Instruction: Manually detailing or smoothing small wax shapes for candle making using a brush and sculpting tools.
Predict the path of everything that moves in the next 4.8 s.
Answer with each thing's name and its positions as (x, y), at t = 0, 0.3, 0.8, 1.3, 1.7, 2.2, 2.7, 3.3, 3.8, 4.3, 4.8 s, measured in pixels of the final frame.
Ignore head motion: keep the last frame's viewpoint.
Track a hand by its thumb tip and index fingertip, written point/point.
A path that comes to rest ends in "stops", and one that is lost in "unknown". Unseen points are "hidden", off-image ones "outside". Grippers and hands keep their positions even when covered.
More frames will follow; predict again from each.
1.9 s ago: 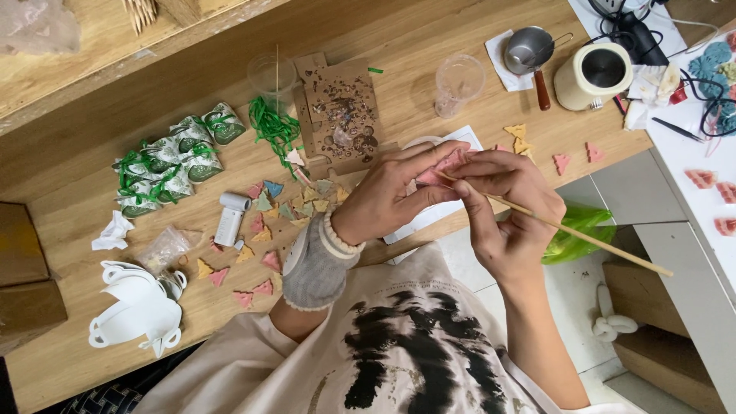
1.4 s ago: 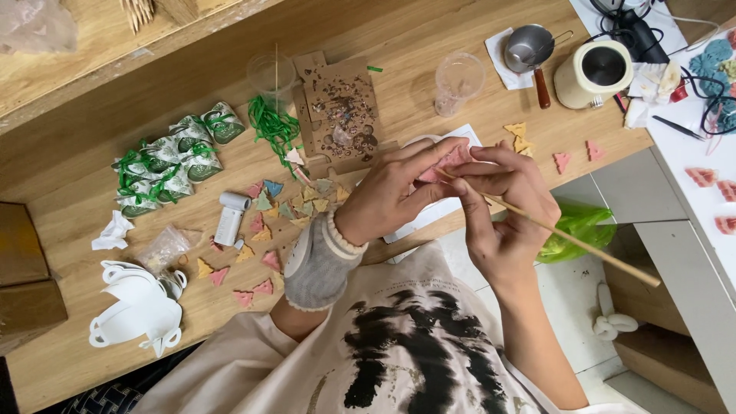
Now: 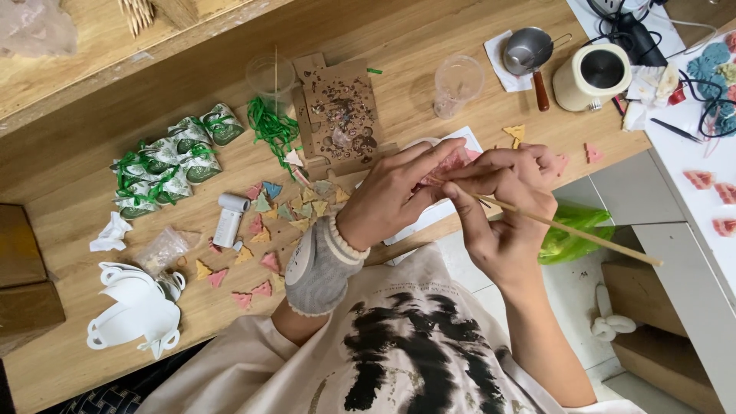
pink tree-shaped wax piece: (450, 166) (447, 164) (444, 168) (444, 169) (444, 165) (435, 173) (431, 188) (389, 177) (379, 182) (390, 184) (388, 186)
clear silicone mold: hidden hidden hidden hidden hidden (449, 172) (443, 188) (399, 176) (387, 182) (394, 186) (392, 188)
long wooden skewer: (554, 224) (554, 221) (554, 224) (571, 214) (573, 219) (604, 166) (578, 158) (507, 153) (466, 174) stops
left hand: (443, 188)/(458, 134) (445, 187)/(460, 132) (453, 187)/(462, 134) (456, 193)/(459, 138) (457, 188)/(459, 136) (448, 193)/(443, 144) (446, 207)/(435, 162) (403, 194)/(394, 154) (392, 198)/(378, 156) (401, 199)/(389, 158) (401, 201)/(387, 161)
right hand: (445, 187)/(461, 186) (451, 176)/(465, 179) (458, 176)/(467, 179) (464, 168)/(472, 173) (471, 171)/(477, 173) (513, 153)/(516, 171) (483, 162)/(492, 173) (516, 168)/(520, 169) (478, 191)/(480, 192) (484, 191)/(481, 191) (462, 192)/(472, 189)

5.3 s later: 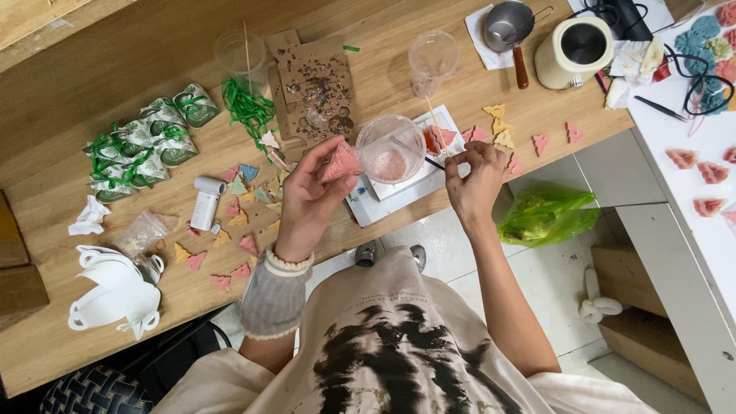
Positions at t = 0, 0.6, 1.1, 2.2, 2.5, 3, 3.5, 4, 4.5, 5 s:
pink tree-shaped wax piece: (340, 163) (360, 152) (390, 143) (380, 141) (385, 142) (381, 143) (388, 151) (390, 151) (368, 136) (383, 148)
clear silicone mold: (345, 166) (363, 154) (392, 144) (381, 143) (388, 144) (383, 144) (390, 152) (392, 152) (371, 138) (384, 149)
long wooden skewer: (440, 138) (418, 165) (418, 165) (418, 165) (418, 165) (418, 165) (418, 165) hidden hidden hidden
thin black paintbrush: (432, 162) (446, 172) (459, 174) (448, 153) (478, 159) (485, 185) (441, 178) (428, 182) (419, 180) (419, 180)
flat metal scraper tool: (484, 166) (484, 166) (484, 166) (484, 166) (484, 166) (484, 166) (484, 166) (484, 166) (486, 172) (528, 163)
left hand: (353, 180)/(340, 138) (374, 171)/(367, 130) (396, 161)/(404, 127) (386, 160)/(399, 126) (387, 158)/(396, 130) (385, 160)/(383, 126) (392, 166)/(386, 136) (398, 167)/(392, 137) (376, 152)/(369, 122) (384, 163)/(380, 119)
right hand: (448, 165)/(451, 165) (470, 169)/(487, 167) (493, 182)/(490, 181) (458, 166)/(454, 161) (481, 169)/(477, 165) (515, 199)/(506, 193) (450, 186)/(452, 188) (442, 172)/(452, 174) (492, 181)/(477, 193) (539, 178)/(534, 189)

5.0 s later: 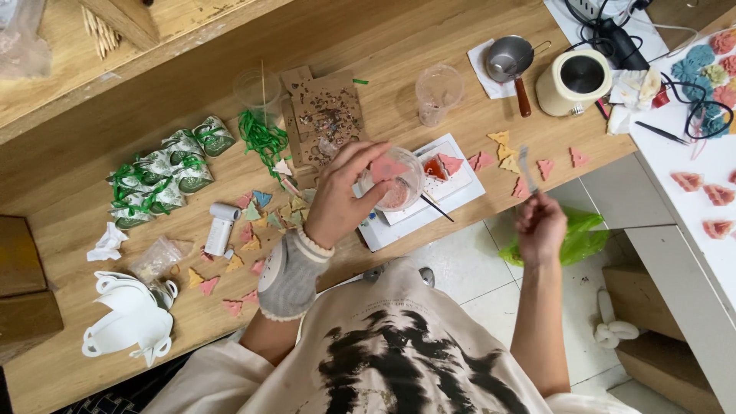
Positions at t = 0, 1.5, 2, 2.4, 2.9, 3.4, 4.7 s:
pink tree-shaped wax piece: (388, 168) (376, 172) (374, 169) (377, 167) (379, 171) (378, 172) (367, 170)
clear silicone mold: (389, 169) (376, 173) (374, 170) (377, 169) (379, 172) (378, 174) (369, 172)
flat metal scraper tool: (529, 178) (455, 177) (435, 177) (480, 165) (575, 182) (478, 186) (445, 166)
left hand: (389, 182)/(384, 141) (382, 188)/(370, 128) (384, 188)/(372, 126) (384, 187)/(373, 133) (385, 186)/(375, 141) (385, 186)/(374, 144) (346, 165)/(367, 149)
right hand: (541, 193)/(536, 203) (503, 178)/(491, 186) (482, 180)/(481, 203) (514, 161)/(483, 198) (546, 181)/(521, 212) (496, 185)/(500, 210) (509, 169)/(522, 164)

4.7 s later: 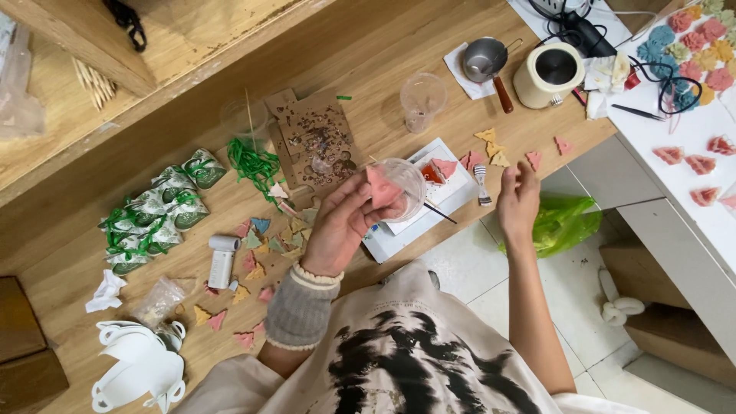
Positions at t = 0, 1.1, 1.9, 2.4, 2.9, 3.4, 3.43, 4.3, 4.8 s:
pink tree-shaped wax piece: (383, 189) (406, 190) (397, 169) (388, 164) (389, 169) (400, 176) (399, 177) (386, 200) (377, 214)
clear silicone mold: (385, 190) (411, 195) (403, 174) (396, 169) (384, 171) (375, 176) (369, 177) (236, 324) hidden
left hand: (362, 187)/(379, 168) (401, 195)/(381, 151) (394, 181)/(370, 150) (386, 176)/(371, 144) (392, 181)/(381, 157) (379, 188)/(367, 164) (373, 188)/(360, 165) (238, 325)/(234, 325) (320, 211)/(369, 204)
right hand: (511, 169)/(521, 162) (420, 189)/(418, 170) (410, 181)/(405, 167) (401, 178)/(415, 146) (403, 176)/(406, 166) (417, 168)/(420, 169) (416, 170)/(419, 171) (396, 188)/(395, 187) (388, 203)/(386, 200)

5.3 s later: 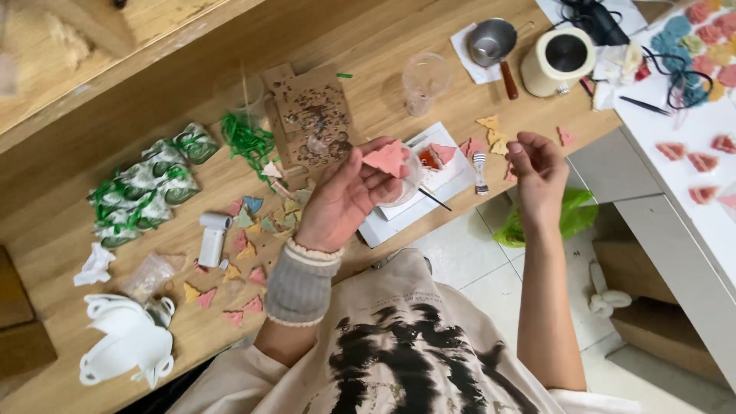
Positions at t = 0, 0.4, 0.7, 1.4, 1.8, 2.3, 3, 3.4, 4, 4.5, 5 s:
pink tree-shaped wax piece: (386, 159) (391, 166) (386, 168) (400, 153) (401, 158) (401, 167) (403, 178) (396, 159) (398, 161) (395, 163) (392, 157)
flat metal scraper tool: (480, 174) (483, 180) (496, 191) (449, 158) (449, 152) (457, 144) (448, 156) (453, 165) (456, 161) (453, 162) (450, 158)
left hand: (353, 152)/(390, 142) (364, 161)/(392, 151) (360, 164)/(385, 152) (396, 179)/(400, 137) (400, 180)/(404, 143) (402, 184)/(409, 155) (399, 187)/(398, 138) (395, 180)/(393, 135) (397, 183)/(390, 136) (390, 182)/(384, 143) (387, 171)/(395, 145)
right hand: (513, 145)/(517, 137) (484, 193)/(494, 205) (506, 192)/(512, 195) (474, 143)/(478, 140) (472, 135)/(475, 137) (480, 132)/(483, 139) (474, 139)/(477, 146) (480, 148)/(484, 157) (480, 147)/(483, 156) (478, 149)/(481, 158) (474, 143)/(478, 151)

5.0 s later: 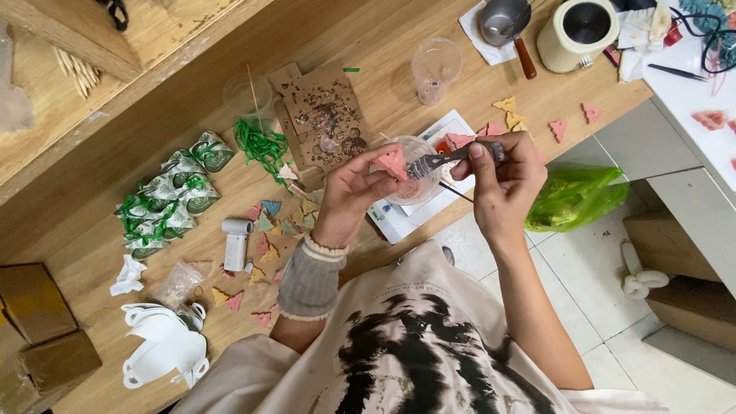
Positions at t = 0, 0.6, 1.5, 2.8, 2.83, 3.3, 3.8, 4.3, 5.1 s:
pink tree-shaped wax piece: (392, 162) (391, 162) (389, 157) (387, 154) (387, 153) (386, 154) (394, 163) (398, 182) (409, 170)
flat metal scraper tool: (455, 155) (453, 159) (458, 155) (441, 162) (441, 161) (440, 160) (470, 145) (445, 150) (460, 142)
left hand: (388, 178)/(394, 149) (388, 165)/(400, 154) (377, 157)/(388, 149) (377, 154)/(387, 147) (377, 154)/(387, 147) (374, 156)/(381, 148) (377, 161)/(397, 140) (404, 182)/(406, 138) (402, 183)/(404, 141)
right hand: (477, 142)/(482, 150) (476, 148)/(478, 155) (479, 149)/(485, 156) (464, 154)/(471, 161) (464, 154)/(470, 161) (462, 149)/(467, 160) (492, 126)/(497, 135) (459, 128)/(464, 131) (481, 123)/(485, 128)

